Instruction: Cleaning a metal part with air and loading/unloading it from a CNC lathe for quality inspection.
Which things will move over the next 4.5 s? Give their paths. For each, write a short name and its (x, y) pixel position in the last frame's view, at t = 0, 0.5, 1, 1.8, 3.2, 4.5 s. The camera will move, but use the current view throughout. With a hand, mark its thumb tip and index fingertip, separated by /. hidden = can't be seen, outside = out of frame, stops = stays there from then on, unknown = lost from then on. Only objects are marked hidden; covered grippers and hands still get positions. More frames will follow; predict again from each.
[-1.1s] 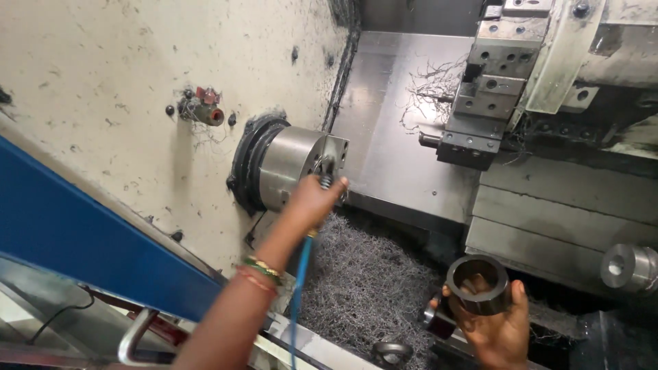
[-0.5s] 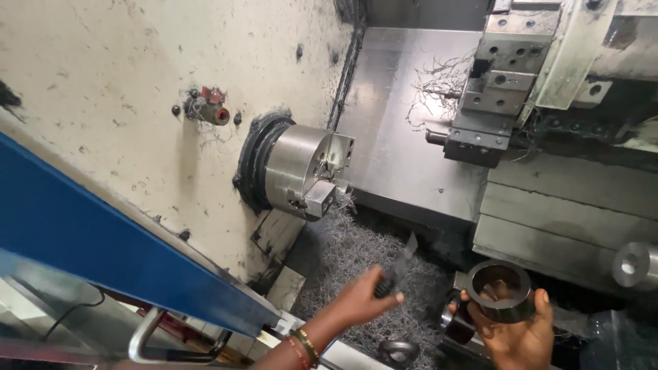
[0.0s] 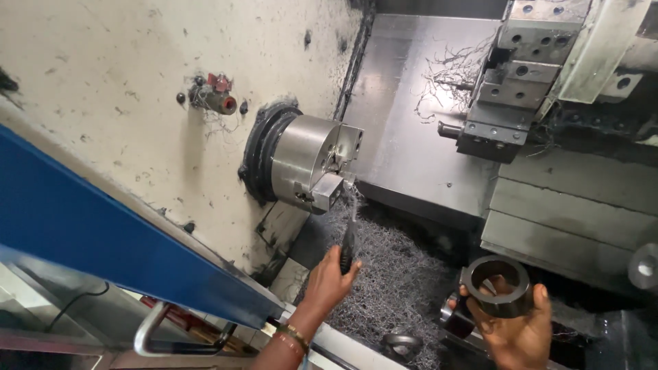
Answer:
black air blow gun with blue hose: (347, 247) (349, 249) (376, 263) (381, 227) (300, 145) (312, 247)
dark metal ring: (498, 286) (492, 287) (460, 271) (478, 279) (466, 281) (456, 274)
shiny machined metal ring: (456, 318) (455, 321) (427, 303) (443, 313) (436, 316) (430, 308)
left hand: (358, 263)/(339, 256) (370, 278)/(349, 271) (398, 299)/(370, 284) (403, 259)/(372, 245) (329, 119)/(316, 150) (318, 218)/(322, 248)
right hand: (544, 285)/(493, 267) (531, 280)/(483, 268) (495, 266)/(456, 260) (517, 274)/(470, 265) (504, 276)/(461, 269) (488, 265)/(449, 264)

